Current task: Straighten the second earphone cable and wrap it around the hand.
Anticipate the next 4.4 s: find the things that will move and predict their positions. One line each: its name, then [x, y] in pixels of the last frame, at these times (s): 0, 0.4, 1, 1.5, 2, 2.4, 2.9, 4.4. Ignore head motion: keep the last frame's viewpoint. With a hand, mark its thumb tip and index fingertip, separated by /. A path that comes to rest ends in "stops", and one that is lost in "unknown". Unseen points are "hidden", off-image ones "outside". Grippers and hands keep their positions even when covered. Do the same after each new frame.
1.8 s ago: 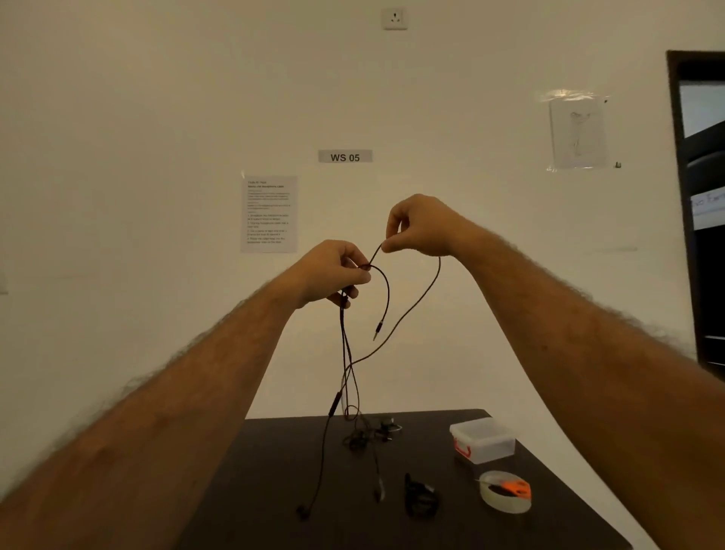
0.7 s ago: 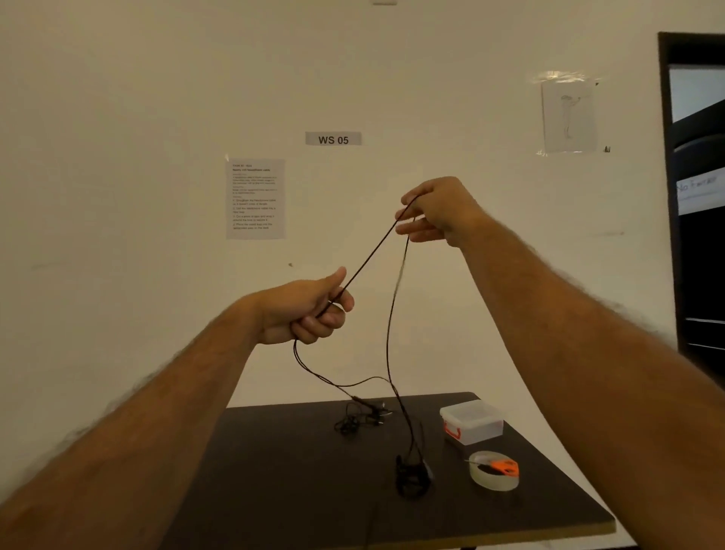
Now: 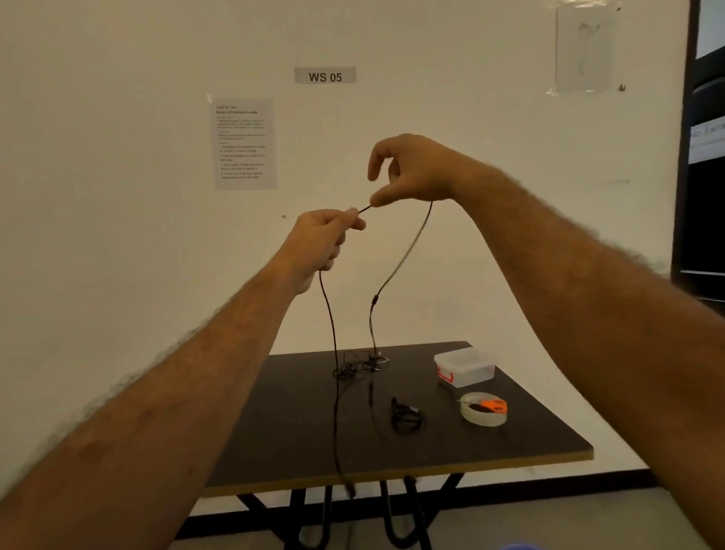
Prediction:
black earphone cable: [367, 209] [389, 216] [418, 194] [430, 259] [427, 283] [391, 323] [406, 292] [407, 288]
left hand: [355, 209]/[363, 228] [332, 265]/[330, 287] [326, 286]/[313, 316] [327, 277]/[315, 303] [332, 296]/[317, 320] [366, 265]/[361, 289] [370, 279]/[364, 304] [304, 243]/[314, 261]
right hand: [372, 203]/[374, 182] [440, 169]/[433, 173] [464, 128]/[485, 162] [459, 190]/[470, 201] [444, 231]/[463, 253] [398, 318]/[384, 306] [382, 289]/[383, 287] [447, 315]/[460, 327]

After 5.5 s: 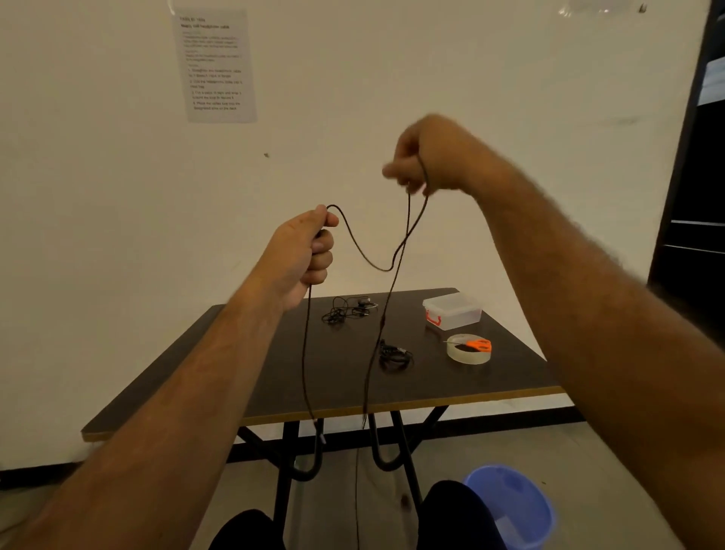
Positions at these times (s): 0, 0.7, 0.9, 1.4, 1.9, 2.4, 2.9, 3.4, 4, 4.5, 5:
black earphone cable: [402, 244] [373, 285] [419, 251] [416, 281] [395, 350] [339, 448] [357, 450] [372, 452] [324, 439] [349, 426] [359, 432]
left hand: [320, 208]/[332, 226] [351, 218]/[345, 240] [342, 227]/[361, 251] [351, 243]/[364, 269] [374, 266]/[381, 299] [330, 347]/[352, 355] [351, 404]/[369, 419] [370, 420]/[371, 467] [310, 354]/[343, 362] [353, 388]/[369, 425] [358, 393]/[366, 436]
right hand: [384, 170]/[399, 179] [342, 242]/[328, 224] [365, 206]/[371, 209] [368, 231]/[367, 237] [357, 271]/[358, 275] [347, 458]/[341, 474] [355, 454]/[347, 459] [375, 410]/[370, 406] [339, 497]/[323, 496] [364, 406]/[351, 407] [359, 408]/[355, 409]

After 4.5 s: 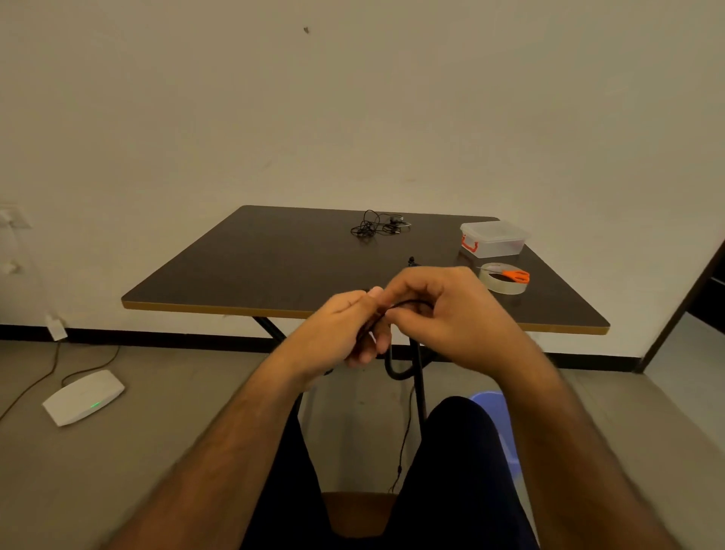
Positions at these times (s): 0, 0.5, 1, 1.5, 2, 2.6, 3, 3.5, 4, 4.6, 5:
black earphone cable: [372, 323] [382, 329] [347, 310] [364, 328] [382, 333] [359, 292] [353, 275] [364, 276] [351, 248] [385, 278] [401, 270]
left hand: [380, 287]/[393, 326] [387, 288]/[390, 332] [349, 242]/[394, 255] [379, 283]/[400, 330] [377, 272]/[393, 344] [337, 217]/[394, 256] [341, 208]/[379, 229] [361, 219]/[390, 241] [350, 189]/[375, 212] [392, 237]/[400, 291] [409, 229]/[410, 273]
right hand: [390, 306]/[377, 304] [385, 307]/[380, 307] [355, 398]/[335, 380] [382, 321]/[374, 319] [391, 299]/[386, 289] [360, 376]/[341, 360] [367, 371]/[354, 378] [363, 341]/[353, 343] [361, 338]/[351, 346] [405, 247]/[402, 241] [405, 260]/[411, 257]

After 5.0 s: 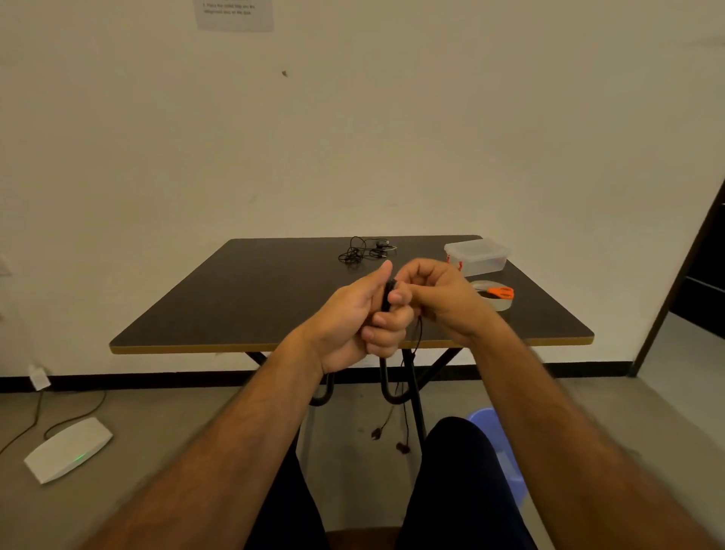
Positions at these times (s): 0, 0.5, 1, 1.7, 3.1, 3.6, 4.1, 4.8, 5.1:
black earphone cable: [387, 299] [367, 280] [386, 330] [398, 312] [379, 324] [379, 343] [380, 337] [374, 337] [367, 315]
left hand: [392, 261]/[396, 304] [365, 232]/[398, 249] [398, 273]/[407, 341] [389, 256]/[419, 305] [380, 290]/[409, 318] [380, 292]/[405, 353] [380, 286]/[406, 345] [381, 283]/[380, 330] [371, 271]/[369, 299]
right hand: [391, 289]/[396, 286] [374, 347]/[356, 345] [404, 312]/[392, 310] [397, 316]/[399, 332] [398, 300]/[367, 314] [383, 323]/[383, 291] [400, 325]/[379, 338] [388, 327]/[385, 333] [378, 300]/[374, 307]

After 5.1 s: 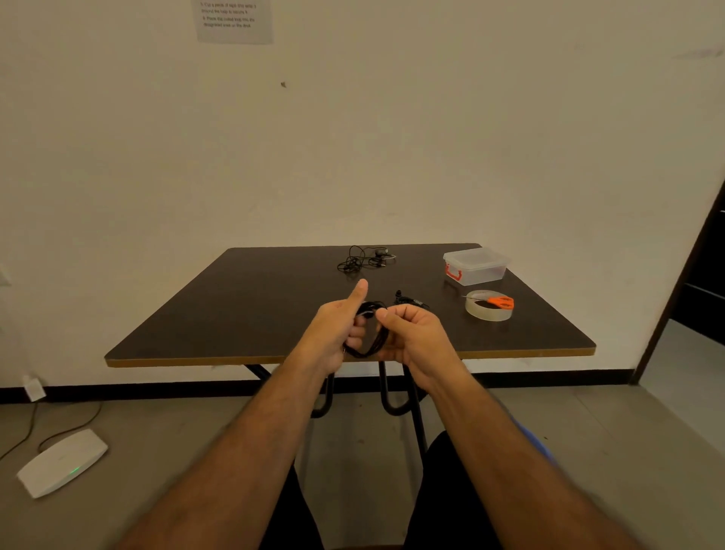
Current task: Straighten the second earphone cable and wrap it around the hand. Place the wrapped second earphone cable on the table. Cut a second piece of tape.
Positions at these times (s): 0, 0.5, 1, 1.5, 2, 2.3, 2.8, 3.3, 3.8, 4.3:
black earphone cable: [366, 329] [345, 315] [344, 322] stops
left hand: [370, 284]/[369, 312] [346, 313]/[351, 310] [339, 306]/[339, 305] [336, 309]/[336, 309] [335, 296]/[334, 299] [339, 295]/[338, 295] [365, 280]/[365, 281] [455, 304]/[452, 291] [467, 310]/[462, 290] [468, 307]/[462, 294]
right hand: [377, 313]/[373, 321] [350, 306]/[355, 308] [353, 313]/[363, 313] [351, 315]/[365, 315] [365, 308]/[368, 314] [371, 307]/[371, 311] [396, 292]/[392, 294] [503, 299]/[501, 292] stops

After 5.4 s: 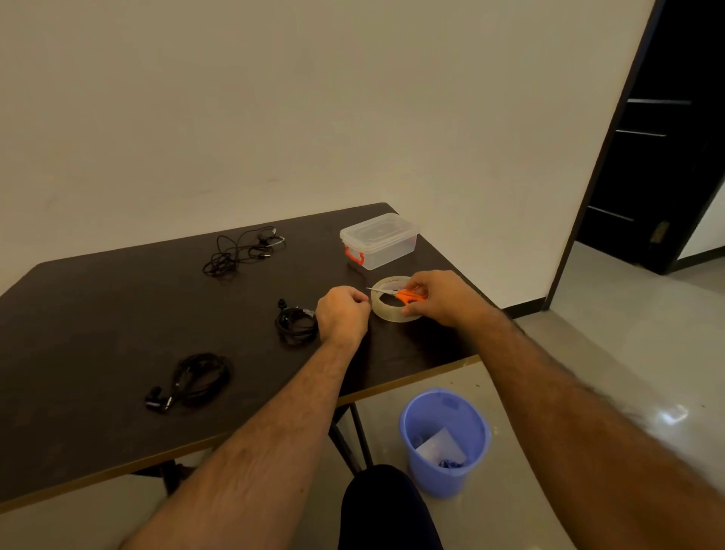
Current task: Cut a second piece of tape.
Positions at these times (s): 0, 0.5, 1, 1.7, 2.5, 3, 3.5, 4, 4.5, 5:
roll of clear tape: [398, 299] [405, 302] [408, 311] stops
orange-handled scissors: [401, 295] [408, 292] [421, 283] [426, 331] [392, 341] [383, 334] [386, 338] [385, 335] [399, 336] hidden
piece of clear tape: hidden [370, 318] [365, 327] [372, 321] [368, 316] [363, 315] [359, 317] [357, 317] stops
left hand: [367, 301]/[368, 298] [348, 314]/[352, 311] [354, 327]/[352, 323] [359, 325]/[360, 325] [356, 320]/[357, 318] [351, 322]/[353, 320] [348, 321]/[347, 322] [337, 315]/[337, 313] [335, 315]/[335, 310] [340, 313]/[341, 307]
right hand: [400, 313]/[405, 289] [392, 304]/[419, 287] [415, 269]/[423, 285] [416, 328]/[413, 342] [383, 326]/[383, 352] [374, 323]/[372, 348] [375, 334]/[376, 347] [382, 341]/[384, 352] [396, 343]/[409, 321] [399, 326]/[406, 301]

